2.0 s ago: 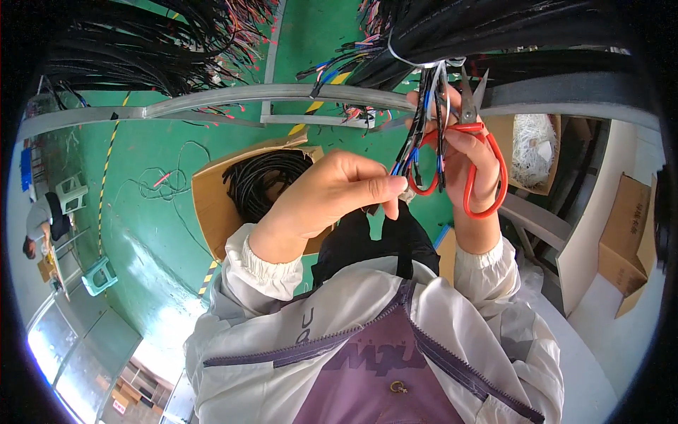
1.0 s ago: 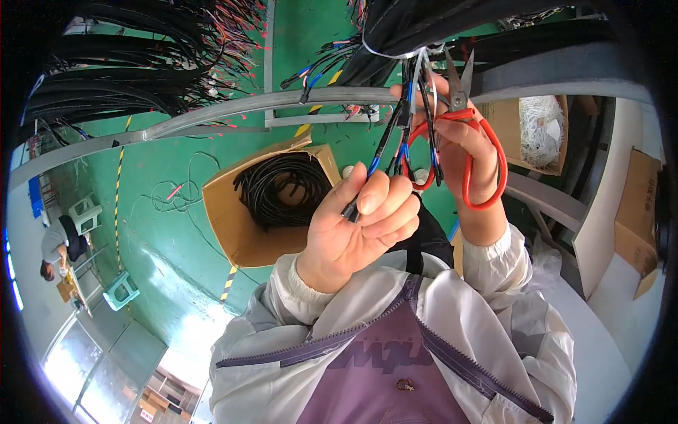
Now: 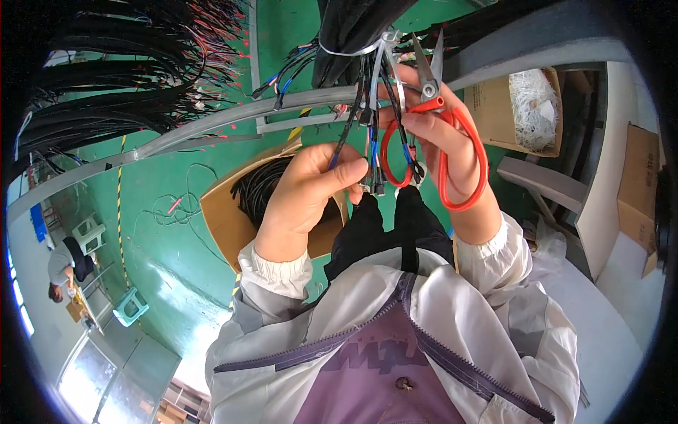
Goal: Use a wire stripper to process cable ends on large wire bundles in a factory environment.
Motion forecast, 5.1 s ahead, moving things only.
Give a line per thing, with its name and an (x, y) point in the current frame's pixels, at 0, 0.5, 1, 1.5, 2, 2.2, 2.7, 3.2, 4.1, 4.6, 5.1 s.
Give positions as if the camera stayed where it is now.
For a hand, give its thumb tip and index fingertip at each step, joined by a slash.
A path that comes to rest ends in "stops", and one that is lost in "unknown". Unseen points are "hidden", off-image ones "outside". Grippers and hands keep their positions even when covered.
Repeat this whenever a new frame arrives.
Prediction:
red-handled scissors: (430, 111) (428, 111) (428, 112) (429, 113) (436, 126) (461, 176) (440, 188) (442, 184) (519, 193) (556, 174) (550, 148)
tied black cable bundle: (355, 45) (352, 48) (352, 48) (353, 48) (362, 47) (362, 48) (374, 46) (380, 36) hidden hidden hidden
left hand: (363, 165)/(361, 172) (374, 163)/(369, 162) (377, 157)/(373, 153) (373, 163)/(381, 157) (397, 153)/(400, 153) (396, 154)/(396, 159) (392, 147)/(402, 156) (387, 154)/(394, 147) (415, 144)/(415, 118) (446, 112)/(437, 60) (430, 37)/(383, 16)
right hand: (415, 119)/(393, 71) (414, 118)/(392, 72) (413, 119)/(394, 72) (414, 124)/(396, 74) (415, 128)/(402, 99) (421, 168)/(436, 143) (401, 188)/(425, 162) (410, 180)/(416, 158) (507, 197)/(509, 182) (548, 168)/(547, 157) (542, 147)/(542, 134)

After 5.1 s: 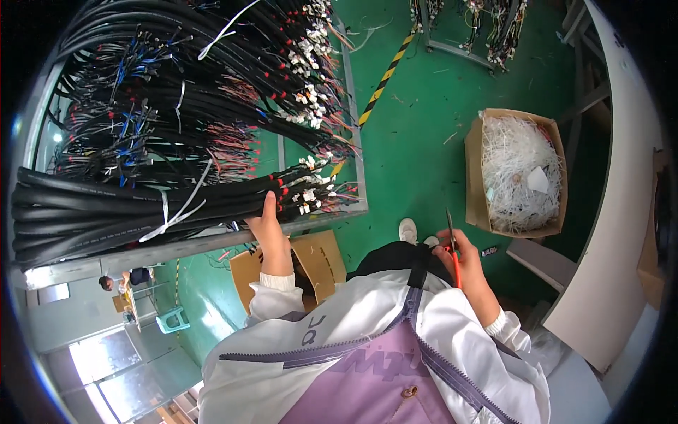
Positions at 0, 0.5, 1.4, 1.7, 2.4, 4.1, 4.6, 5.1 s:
red-handled scissors: (453, 250) (461, 208) (492, 179) (510, 172) (500, 168) hidden hidden (139, 365)
tied black cable bundle: (164, 210) (154, 212) (165, 235) (149, 221) (149, 221) hidden hidden hidden
left hand: (271, 194)/(250, 186) (286, 203)/(269, 191) (297, 234)/(293, 224) (380, 233)/(371, 230) (410, 248)/(409, 249) (300, 374)/(304, 371) (265, 370)/(267, 371) (226, 337)/(229, 336)
right hand: (437, 252)/(440, 236) (445, 213)/(443, 202) (480, 185)/(475, 178) (498, 174)/(493, 166) (482, 169)/(480, 159) unknown

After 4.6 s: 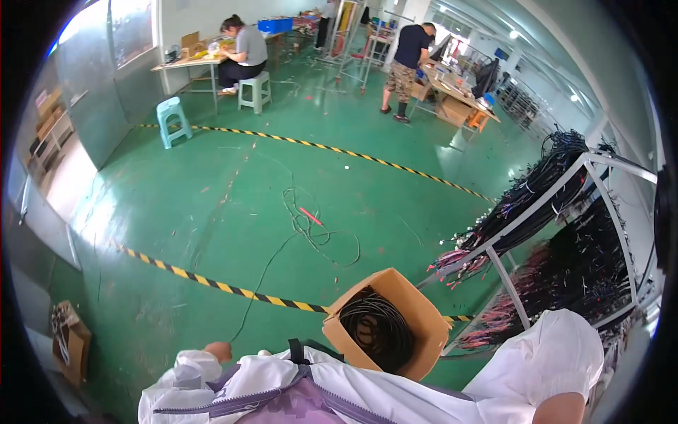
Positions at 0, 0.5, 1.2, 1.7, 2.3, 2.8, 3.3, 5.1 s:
red-handled scissors: hidden (485, 245) (416, 109) (444, 129) (468, 128) (481, 124) (488, 114) (506, 116)
left hand: (233, 356)/(227, 356) (243, 269)/(241, 272) (390, 114)/(399, 122) (433, 126)/(435, 132) (460, 125)/(462, 129) (478, 118)/(479, 121) (478, 112)/(479, 114) (501, 114)/(500, 116)

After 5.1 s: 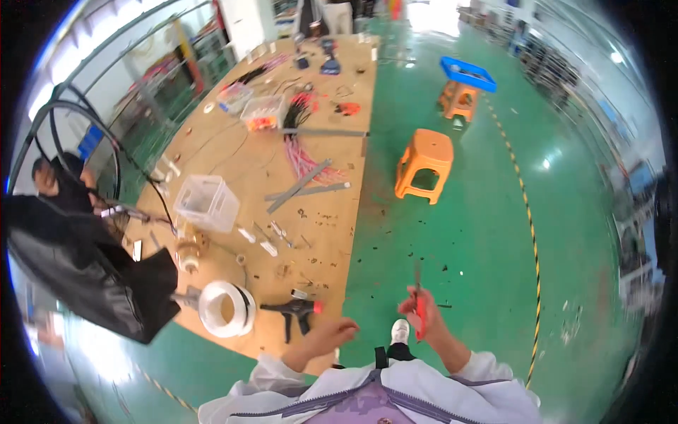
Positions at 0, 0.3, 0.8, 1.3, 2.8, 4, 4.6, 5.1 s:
red-handled scissors: (418, 305) (374, 233) (351, 181) (317, 164) hidden hidden hidden hidden
long steel ruler: (323, 132) (323, 132) (323, 132) (291, 131) outside (121, 397) (87, 402) (167, 398)
left hand: (352, 331)/(355, 331) (346, 339)/(351, 337) (319, 297)/(321, 293) (355, 249)/(355, 251) outside outside (94, 399)/(102, 409) (168, 392)/(169, 389)
right hand: (409, 305)/(409, 292) (374, 237)/(372, 224) (352, 178)/(351, 171) (316, 149)/(315, 143) outside (146, 396)/(150, 397) outside outside

